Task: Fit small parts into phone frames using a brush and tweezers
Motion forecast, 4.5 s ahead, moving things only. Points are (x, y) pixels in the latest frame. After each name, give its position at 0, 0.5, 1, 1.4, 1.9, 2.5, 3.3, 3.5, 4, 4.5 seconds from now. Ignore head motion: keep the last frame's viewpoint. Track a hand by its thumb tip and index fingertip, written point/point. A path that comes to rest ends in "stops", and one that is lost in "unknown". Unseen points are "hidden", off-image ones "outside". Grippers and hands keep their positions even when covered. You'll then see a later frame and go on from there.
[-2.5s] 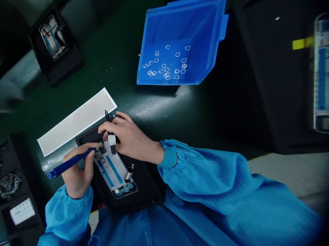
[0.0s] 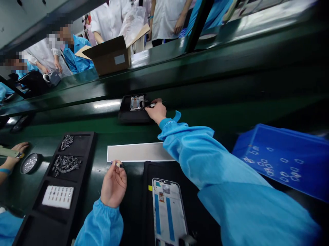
blue-handled brush: (119, 165) (114, 167) (120, 175) (119, 178) (126, 183) (153, 223) (167, 164) (169, 164) (171, 165) (176, 167)
black tweezers with white-wrapped end: hidden hidden hidden outside outside outside (231, 236) (231, 236) stops
black tray holding a phone frame: hidden hidden hidden (179, 229) (178, 227) (180, 226) (179, 222) stops
left hand: (115, 163)/(115, 161) (111, 166)/(110, 164) (116, 173)/(117, 173) (119, 174)/(119, 173) (133, 182)/(124, 177) (164, 207)/(157, 211) (176, 171)/(174, 162) (177, 170)/(176, 161) (180, 171)/(177, 161) (183, 170)/(183, 162)

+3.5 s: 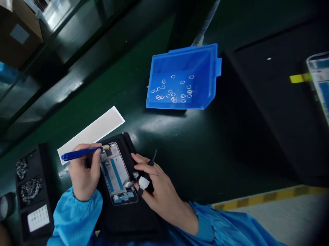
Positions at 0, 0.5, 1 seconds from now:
blue-handled brush: (85, 152) (89, 151) (92, 152)
left hand: (99, 151)/(90, 146) (101, 150)/(94, 144) (103, 148)/(97, 143)

